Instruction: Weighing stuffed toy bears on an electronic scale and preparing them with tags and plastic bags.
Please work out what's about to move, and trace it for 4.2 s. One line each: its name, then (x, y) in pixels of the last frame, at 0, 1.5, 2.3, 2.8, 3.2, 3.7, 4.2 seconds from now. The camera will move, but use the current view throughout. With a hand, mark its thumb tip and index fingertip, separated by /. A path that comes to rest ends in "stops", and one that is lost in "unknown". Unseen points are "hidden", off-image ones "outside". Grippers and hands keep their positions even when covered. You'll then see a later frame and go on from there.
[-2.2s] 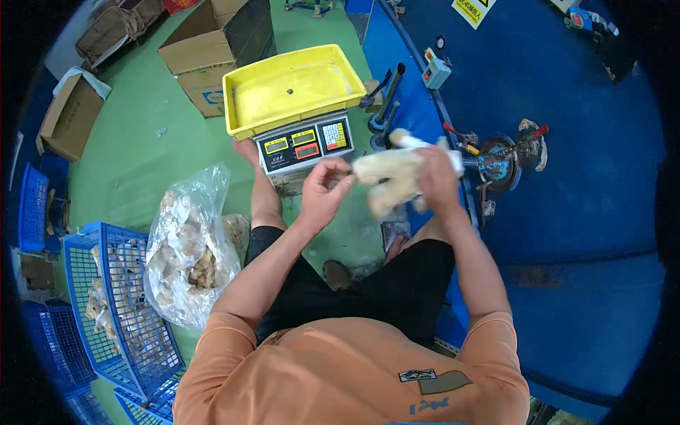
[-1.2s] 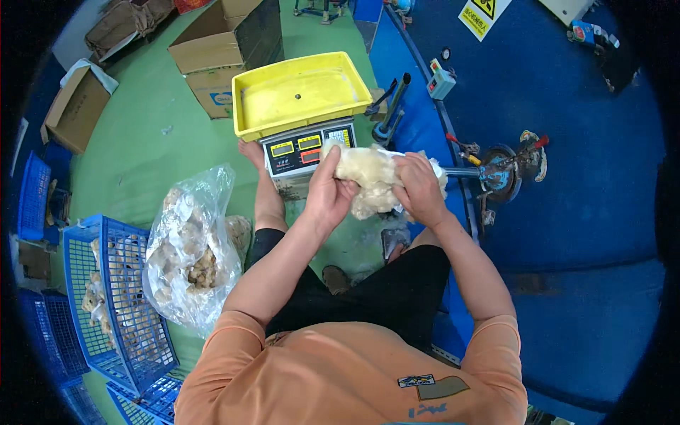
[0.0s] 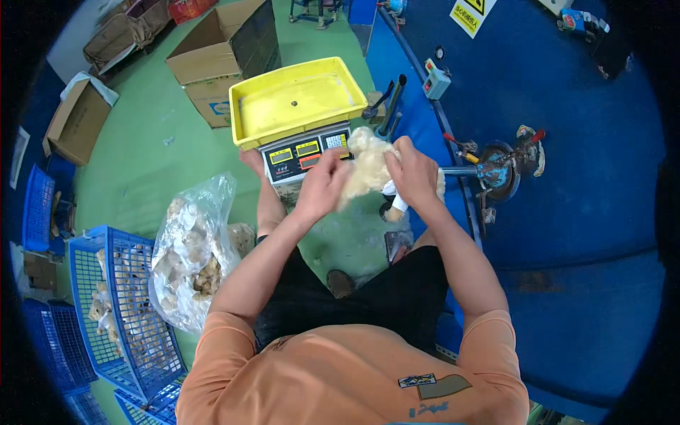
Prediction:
cream teddy bear in white shirt: (380, 170) (351, 183) (376, 187) (369, 163) (370, 179) (358, 185) (382, 175)
left hand: (348, 168)/(342, 156) (342, 194)/(334, 165) (355, 173)/(358, 173) (359, 172)/(359, 158) (352, 173)/(358, 163) (342, 187)/(352, 176) (368, 171)/(375, 162)
right hand: (390, 157)/(400, 155) (377, 182)/(388, 174) (401, 170)/(418, 169) (391, 164)/(402, 163) (388, 172)/(391, 158) (378, 177)/(379, 161) (411, 170)/(412, 159)

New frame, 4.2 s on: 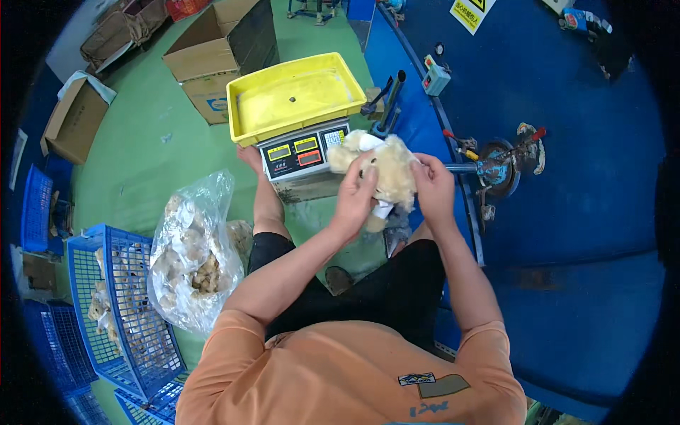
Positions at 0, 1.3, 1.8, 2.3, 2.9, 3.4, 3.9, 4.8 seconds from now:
cream teddy bear in white shirt: (380, 172) (346, 167) (266, 98) (271, 99) (276, 99) (273, 96) (306, 174) (346, 168)
left hand: (366, 168)/(374, 159) (364, 181)/(352, 161) (304, 108)/(286, 91) (292, 161)/(279, 142) (288, 111)/(270, 80) (309, 103)/(293, 87) (286, 180)/(288, 155) (358, 175)/(343, 156)
right hand: (409, 167)/(411, 156) (393, 167)/(390, 159) (402, 144)/(405, 140) (400, 141)/(407, 148) stops

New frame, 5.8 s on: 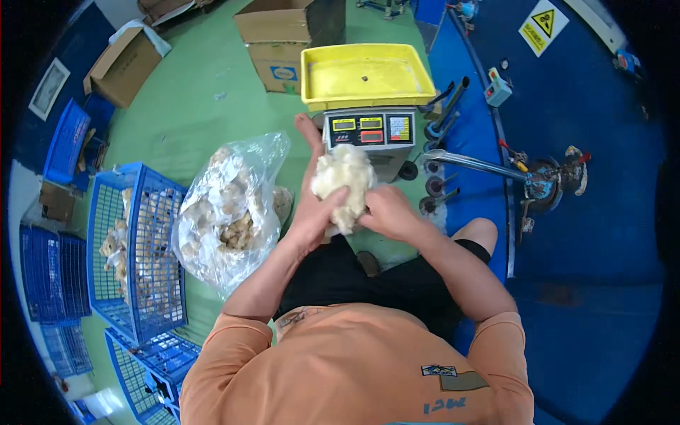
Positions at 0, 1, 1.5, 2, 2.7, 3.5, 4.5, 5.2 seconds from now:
cream teddy bear in white shirt: (344, 185) (116, 239) hidden hidden hidden hidden hidden hidden
cream teddy bear in white shirt: hidden hidden hidden (238, 213) (373, 188) (385, 190) (392, 183) (456, 164)
left hand: (342, 188)/(340, 166) (242, 220)/(244, 225) (284, 234)/(282, 236) (235, 211)/(237, 209) (342, 140)/(351, 146) (382, 169)/(386, 171) (402, 156)/(397, 161) (430, 170)/(434, 152)
right hand: (360, 218)/(356, 201) (443, 141)/(436, 137) (479, 140)/(476, 144) (472, 139)/(468, 141) (390, 192)/(389, 168) (405, 203)/(406, 192) (404, 185)/(409, 184) (451, 160)/(461, 156)

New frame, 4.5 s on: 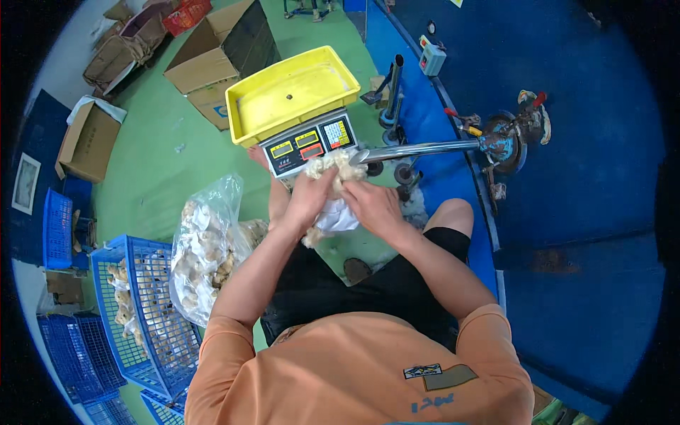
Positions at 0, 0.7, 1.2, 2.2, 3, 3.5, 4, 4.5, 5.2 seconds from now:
cream teddy bear in white shirt: (335, 195) (393, 156) (373, 171) (409, 155) (379, 146) (399, 145) (376, 160) (373, 161) (362, 154)
left hand: (334, 167)/(334, 171) (367, 172)/(367, 151) (357, 164)/(359, 152) (357, 136)/(364, 134) (328, 144)/(335, 139) (357, 136)/(363, 137) (355, 175)/(338, 139) (364, 185)/(342, 141) (347, 174)/(323, 137)
right hand: (347, 193)/(353, 191) (384, 154)/(395, 147) (368, 166)/(381, 150) (403, 159)/(406, 147) (374, 123)/(391, 126) (402, 117)/(421, 124) (363, 122)/(382, 130) (427, 165)/(429, 156) (396, 154)/(406, 150)

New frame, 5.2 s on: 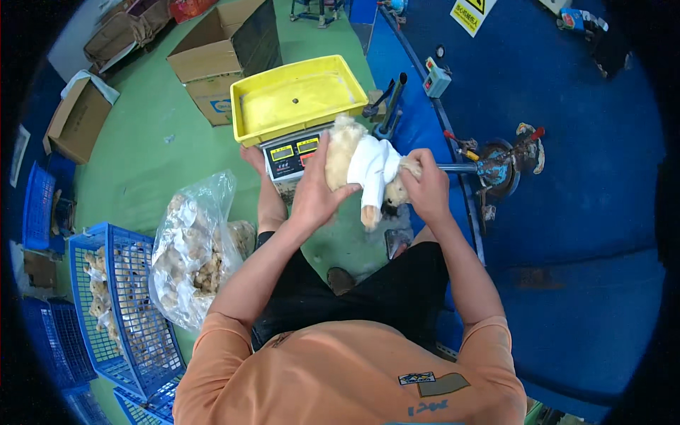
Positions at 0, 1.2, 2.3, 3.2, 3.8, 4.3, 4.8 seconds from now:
cream teddy bear in white shirt: (367, 167) (358, 175) (366, 186) (363, 171) (355, 184) (359, 177) (276, 107)
left hand: (350, 185)/(330, 146) (350, 178)/(338, 159) (342, 160)/(345, 147) (347, 162)/(362, 155) (326, 189)/(331, 174) (347, 172)/(340, 169) (255, 110)/(252, 111)
right hand: (400, 171)/(409, 167) (381, 155)/(399, 154) (383, 166)/(387, 154) (388, 164)/(388, 157) (375, 181)/(377, 148) (389, 172)/(398, 141) (398, 141)/(402, 134)

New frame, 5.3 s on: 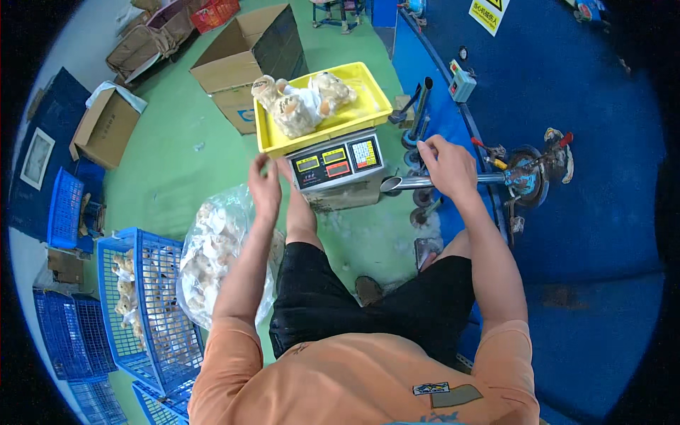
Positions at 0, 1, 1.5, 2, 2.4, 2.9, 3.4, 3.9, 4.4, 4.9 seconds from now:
cream teddy bear in white shirt: (304, 103) (299, 102) (339, 158) (341, 275) (331, 258) (315, 277) (301, 281) (303, 279) (305, 282) (308, 270)
left hand: (272, 164)/(264, 156) (310, 96)/(296, 79) (296, 159)/(280, 144) (330, 253)/(314, 214) (317, 254)/(296, 211) (333, 292)/(316, 246) (334, 296)/(304, 253) (320, 295)/(305, 266) (323, 293)/(311, 270) (323, 286)/(315, 262)
right hand: (424, 147)/(434, 155) (427, 147)/(436, 155) (374, 177)/(391, 142) (347, 253)/(344, 227) (346, 247)/(350, 226) (360, 288)/(361, 286) (332, 302)/(330, 306) (335, 283)/(332, 293) (332, 286)/(328, 293) (340, 276)/(340, 276)

